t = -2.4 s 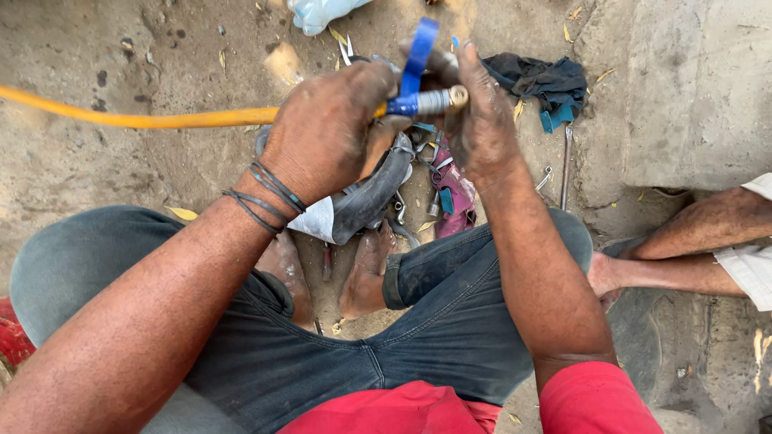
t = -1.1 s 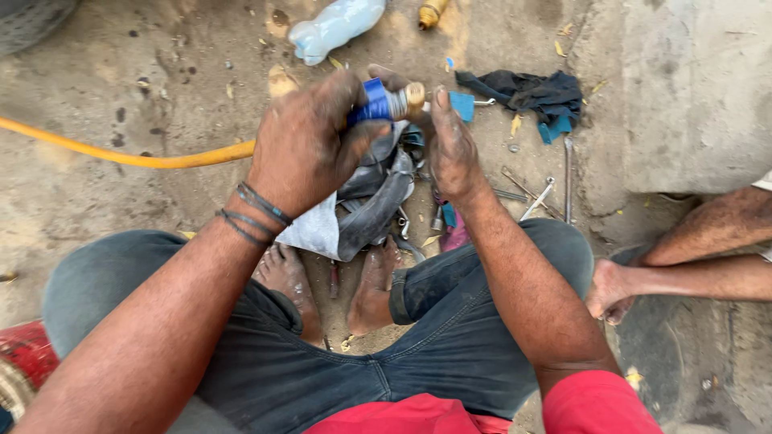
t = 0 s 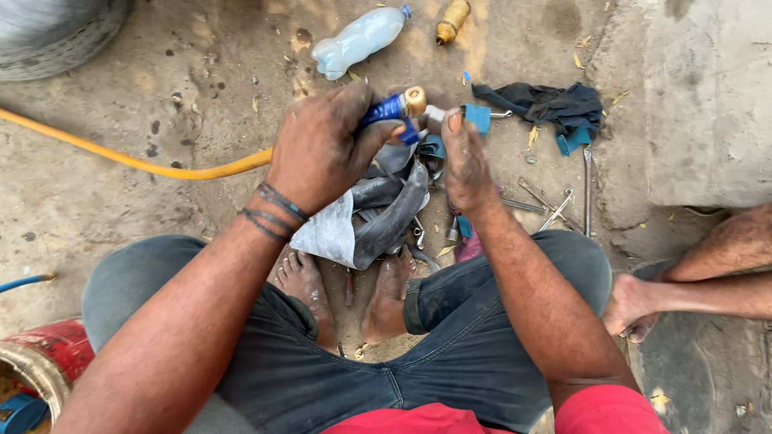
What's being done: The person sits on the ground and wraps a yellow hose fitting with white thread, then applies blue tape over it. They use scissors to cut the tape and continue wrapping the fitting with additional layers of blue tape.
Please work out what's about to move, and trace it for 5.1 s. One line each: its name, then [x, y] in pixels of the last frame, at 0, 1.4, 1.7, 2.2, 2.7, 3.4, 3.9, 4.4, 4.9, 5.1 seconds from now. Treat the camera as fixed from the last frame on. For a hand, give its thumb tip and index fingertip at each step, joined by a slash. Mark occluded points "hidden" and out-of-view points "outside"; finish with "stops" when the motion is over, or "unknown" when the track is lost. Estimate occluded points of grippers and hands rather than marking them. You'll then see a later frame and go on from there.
yellow hose with brass fitting: [396, 106] [391, 100] [400, 108] [391, 93] [370, 91] [381, 106] [392, 106] [397, 89] [455, 208] [439, 162]
roll of blue tape: [408, 130] [397, 114] [409, 128] hidden hidden [373, 215] stops
thin grey rubber strip: hidden hidden hidden hidden [352, 207] [367, 144] [381, 127] [384, 119] [437, 159] [405, 163]
left hand: [403, 132]/[373, 115] [388, 111]/[382, 100] [398, 118]/[391, 108] [385, 106]/[372, 109] [379, 108]/[378, 109] [371, 124]/[379, 110] [371, 131]/[381, 111] [371, 110]/[358, 107] [418, 204]/[409, 192] [406, 184]/[398, 165]
right hand: [442, 115]/[403, 97] [405, 130]/[398, 137] [406, 138]/[410, 120] [386, 134]/[385, 143] [348, 229]/[358, 213] [364, 155]/[367, 129] [383, 137]/[379, 133] [391, 131]/[388, 156] [436, 125]/[437, 118] [401, 157]/[393, 149]

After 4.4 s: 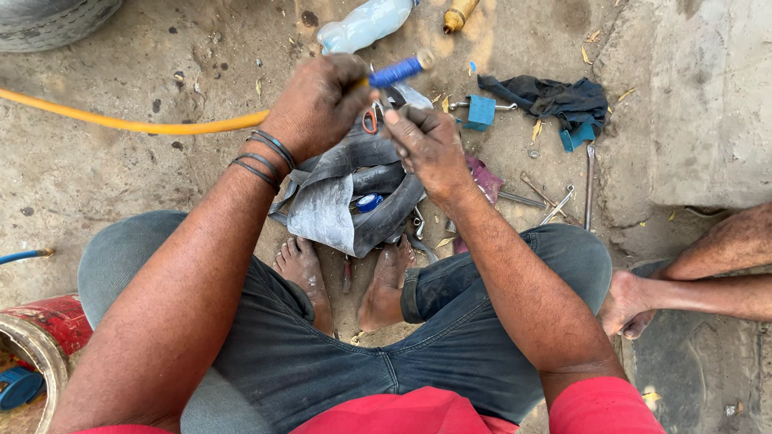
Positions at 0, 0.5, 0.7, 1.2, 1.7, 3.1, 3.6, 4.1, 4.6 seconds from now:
yellow hose with brass fitting: [398, 71] [452, 194] [437, 146] [418, 99] [414, 86] [424, 118] [419, 99] [394, 67] [454, 169]
thin grey rubber strip: [384, 101] [436, 145] [404, 149] [390, 106] [387, 97] [394, 123] [388, 108] [389, 100] [442, 122]
left hand: [371, 91]/[358, 89] [415, 189]/[407, 176] [403, 166]/[395, 146] [391, 121]/[379, 106] [380, 105]/[371, 90] [401, 140]/[400, 113] [402, 122]/[395, 99] [371, 91]/[370, 72] [409, 166]/[411, 155]
right hand: [391, 114]/[386, 139] [436, 110]/[438, 103] [400, 142]/[392, 134] [399, 132]/[392, 125] [394, 116]/[382, 125] [398, 130]/[400, 123] [399, 119]/[390, 127] [398, 129]/[385, 127] [443, 102]/[438, 103]

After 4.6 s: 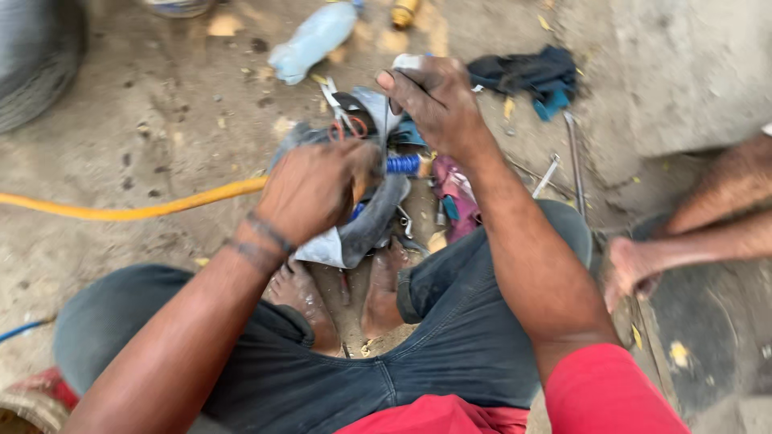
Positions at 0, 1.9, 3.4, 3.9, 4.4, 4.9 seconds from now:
yellow hose with brass fitting: [405, 165] [136, 199] [318, 60] [391, 137] [364, 103] [344, 85]
thin grey rubber strip: [386, 121] [481, 122] [327, 102] [377, 123] [346, 108] [336, 103]
left hand: [360, 171]/[359, 159] [111, 78]/[116, 79] [302, 94]/[295, 76] [371, 162]/[361, 143] [356, 128]/[350, 93] [327, 117]/[322, 93]
right hand: [381, 101]/[380, 102] [531, 70]/[535, 71] [338, 125]/[345, 148] [377, 116]/[382, 122] [351, 131]/[350, 107] [349, 116]/[345, 125]

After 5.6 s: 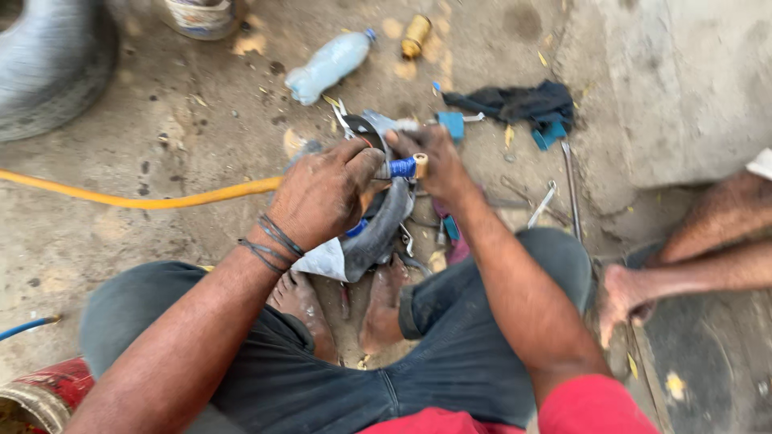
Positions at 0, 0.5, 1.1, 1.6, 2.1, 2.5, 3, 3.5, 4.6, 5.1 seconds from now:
yellow hose with brass fitting: [403, 168] [379, 132] outside [350, 102] [363, 114] [346, 109] [383, 138] [375, 123] [393, 156] [386, 135]
thin grey rubber strip: [382, 147] [366, 130] [404, 57] [461, 240] [346, 124] [356, 141] [363, 143] [357, 131] [326, 254] [321, 252]
left hand: [377, 190]/[371, 174] [360, 155]/[359, 122] [103, 21]/[84, 7] [335, 126]/[327, 98] [350, 133]/[346, 108] [330, 124]/[322, 121] [369, 162]/[362, 129] [358, 147]/[358, 116] [378, 173]/[375, 145] [369, 159]/[374, 124]
right hand: [395, 154]/[391, 138] [373, 139]/[371, 120] [536, 96]/[539, 84] [423, 133]/[429, 99] [365, 130]/[356, 145] [372, 161]/[371, 167] [381, 157]/[381, 165] [362, 147]/[362, 136] [372, 164]/[370, 158] [382, 152]/[373, 142]

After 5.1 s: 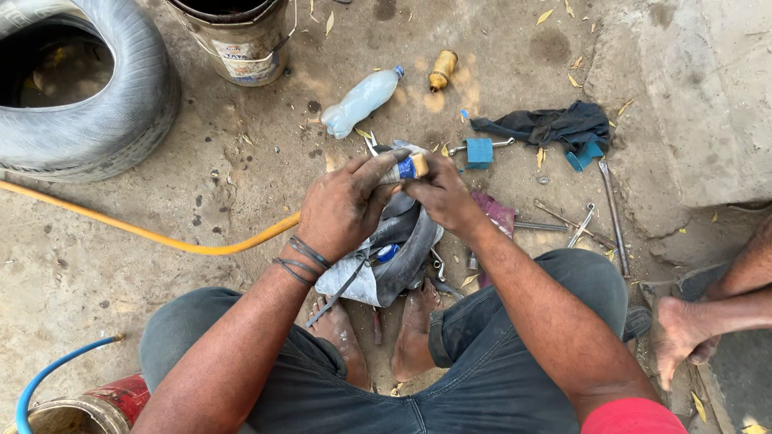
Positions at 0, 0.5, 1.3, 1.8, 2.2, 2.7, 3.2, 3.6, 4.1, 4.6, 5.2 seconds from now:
yellow hose with brass fitting: [405, 169] [385, 147] [436, 201] [395, 166] [387, 153] [378, 142] [413, 177] [398, 158] [222, 101] [264, 96] [365, 141]
thin grey rubber strip: [347, 280] [335, 282] [424, 182] [344, 266] [344, 264] [383, 174] [364, 260] [358, 254] [438, 109] [452, 119] [417, 164]
left hand: [390, 192]/[394, 159] [373, 166]/[366, 154] [414, 223]/[406, 209] [394, 185]/[386, 157] [388, 169]/[377, 153] [369, 158]/[364, 149] [403, 197]/[401, 165] [388, 180]/[390, 151] [235, 109]/[229, 104] [272, 115]/[260, 101] [365, 162]/[355, 134]
right hand: [404, 184]/[395, 174] [385, 166]/[379, 169] [428, 169]/[416, 146] [392, 182]/[392, 170] [387, 170]/[389, 181] [400, 193]/[399, 198] [404, 187]/[403, 174] [391, 174]/[386, 157] [506, 131]/[502, 134] [526, 128]/[523, 134] [424, 181]/[424, 141]

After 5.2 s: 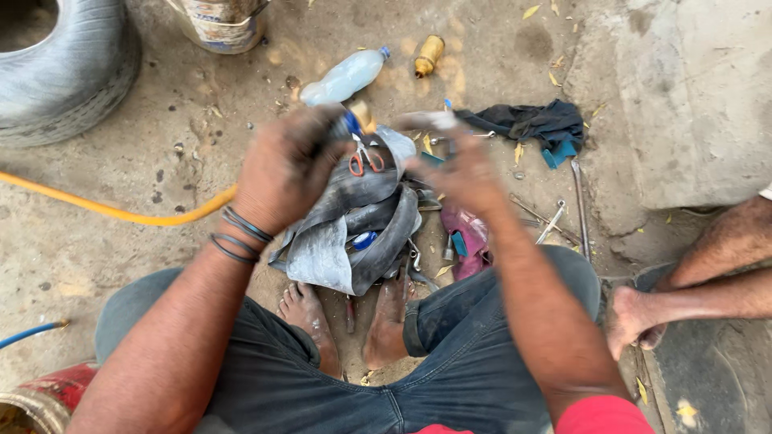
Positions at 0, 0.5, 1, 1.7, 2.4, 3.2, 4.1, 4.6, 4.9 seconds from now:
yellow hose with brass fitting: [351, 122] [343, 112] [391, 170] [367, 129] [396, 178] [398, 113] [370, 145] [380, 139] [343, 118]
thin grey rubber strip: [404, 151] [356, 148] [381, 170] [383, 154] [387, 179] hidden [363, 149] [372, 143] [339, 122]
left hand: [350, 145]/[341, 113] [336, 131]/[333, 109] [381, 187]/[379, 158] [364, 153]/[354, 128] [392, 199]/[388, 171] [401, 135]/[394, 107] [300, 120]/[281, 78] [382, 161]/[382, 127] [355, 138]/[349, 111]
right hand: [409, 169]/[411, 128] [366, 175]/[373, 190] [396, 174]/[390, 164] [376, 158]/[373, 167] [400, 175]/[394, 168] [416, 125]/[409, 119] [388, 152]/[389, 151] [393, 151]/[390, 155] [418, 145]/[402, 131]

